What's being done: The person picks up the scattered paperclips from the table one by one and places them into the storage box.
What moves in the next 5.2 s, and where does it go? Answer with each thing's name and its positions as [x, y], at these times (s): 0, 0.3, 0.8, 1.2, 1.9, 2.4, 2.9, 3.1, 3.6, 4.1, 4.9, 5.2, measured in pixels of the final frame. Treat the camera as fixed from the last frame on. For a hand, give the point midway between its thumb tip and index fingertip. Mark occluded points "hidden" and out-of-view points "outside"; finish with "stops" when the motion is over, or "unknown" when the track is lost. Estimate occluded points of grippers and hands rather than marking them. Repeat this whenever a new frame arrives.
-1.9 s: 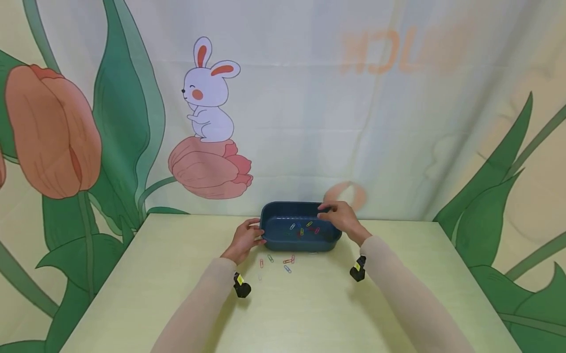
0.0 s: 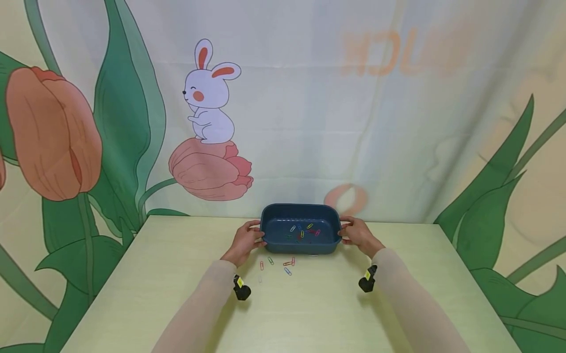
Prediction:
white paperclip: [261, 276] [261, 276] [261, 276] [261, 276] [261, 276] [261, 276] [261, 279] [264, 273] [269, 250] [276, 229] [283, 209] [285, 207]
left hand: [258, 221] [255, 219] [255, 221] [259, 239] [259, 263] [258, 269] [256, 269] [258, 263] [263, 243] [269, 225] [276, 206] [278, 205]

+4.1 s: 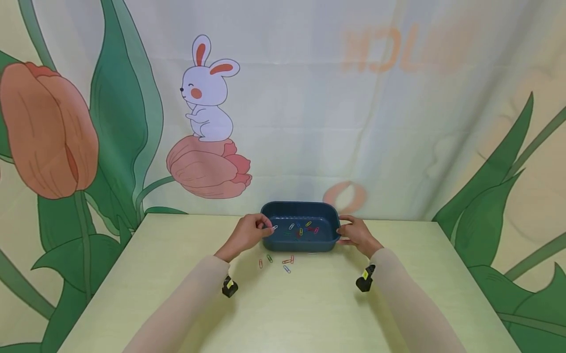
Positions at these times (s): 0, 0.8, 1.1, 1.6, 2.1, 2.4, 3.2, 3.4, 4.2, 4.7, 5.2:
white paperclip: [274, 227] [281, 207] [283, 205] [281, 230] stops
left hand: [268, 223] [275, 205] [277, 204] [279, 201] [272, 211] [268, 223] [259, 246] [258, 250] [256, 256] [255, 257] [255, 246]

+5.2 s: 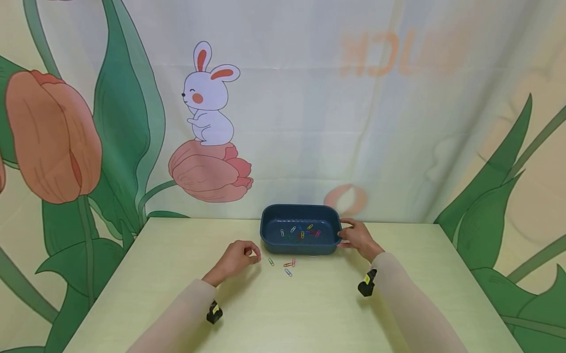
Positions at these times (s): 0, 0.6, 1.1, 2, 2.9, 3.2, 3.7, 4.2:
pink paperclip: [259, 260] [264, 241] [273, 223] [281, 213] [289, 233] stops
left hand: [257, 249] [260, 232] [268, 218] [277, 208] [274, 206] [273, 210] [275, 219] [279, 241]

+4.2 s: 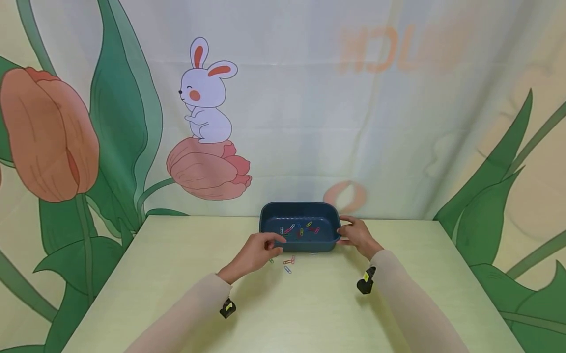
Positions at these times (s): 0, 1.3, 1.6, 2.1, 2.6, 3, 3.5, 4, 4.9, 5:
blue paperclip: [287, 270] [287, 270] [287, 270] [288, 275] [285, 274] [286, 261] [282, 240] [286, 218] [290, 205] [291, 204]
left hand: [278, 239] [281, 259] [280, 260] [277, 263] [275, 261] [278, 249] [275, 232] [278, 212] [283, 201] [282, 201]

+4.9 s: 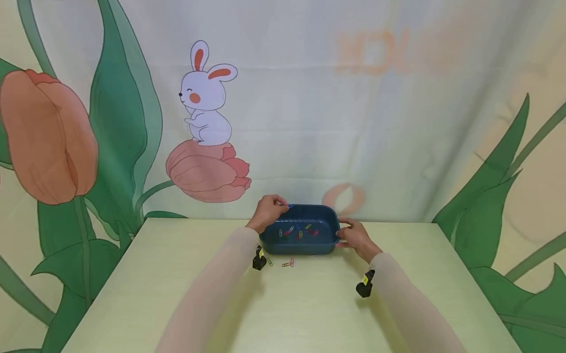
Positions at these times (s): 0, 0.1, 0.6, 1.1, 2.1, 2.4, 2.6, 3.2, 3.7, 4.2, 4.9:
blue paperclip: [289, 207] [290, 207] [290, 206] [297, 230] stops
green paperclip: [270, 263] [270, 263] [270, 263] [270, 263] [270, 263] [270, 263] [270, 263] [270, 263] [267, 266] [268, 266] [275, 229]
left hand: [282, 203] [282, 204] [282, 200] [281, 210] [271, 244] [267, 250] [266, 252] [265, 254] [264, 256] [264, 255] [271, 223]

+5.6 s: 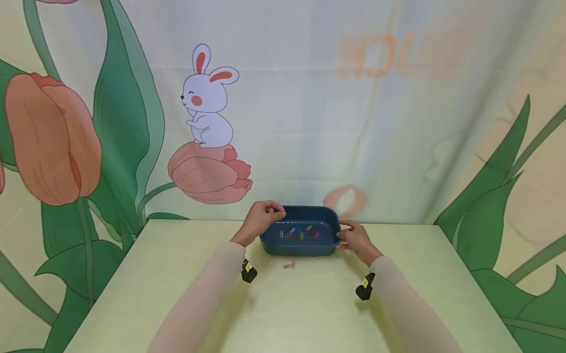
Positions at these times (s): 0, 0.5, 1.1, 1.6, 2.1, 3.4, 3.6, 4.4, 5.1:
green paperclip: [285, 214] [288, 211] [299, 236] stops
left hand: [279, 208] [282, 206] [277, 202] [278, 210] [278, 227] [280, 258] stops

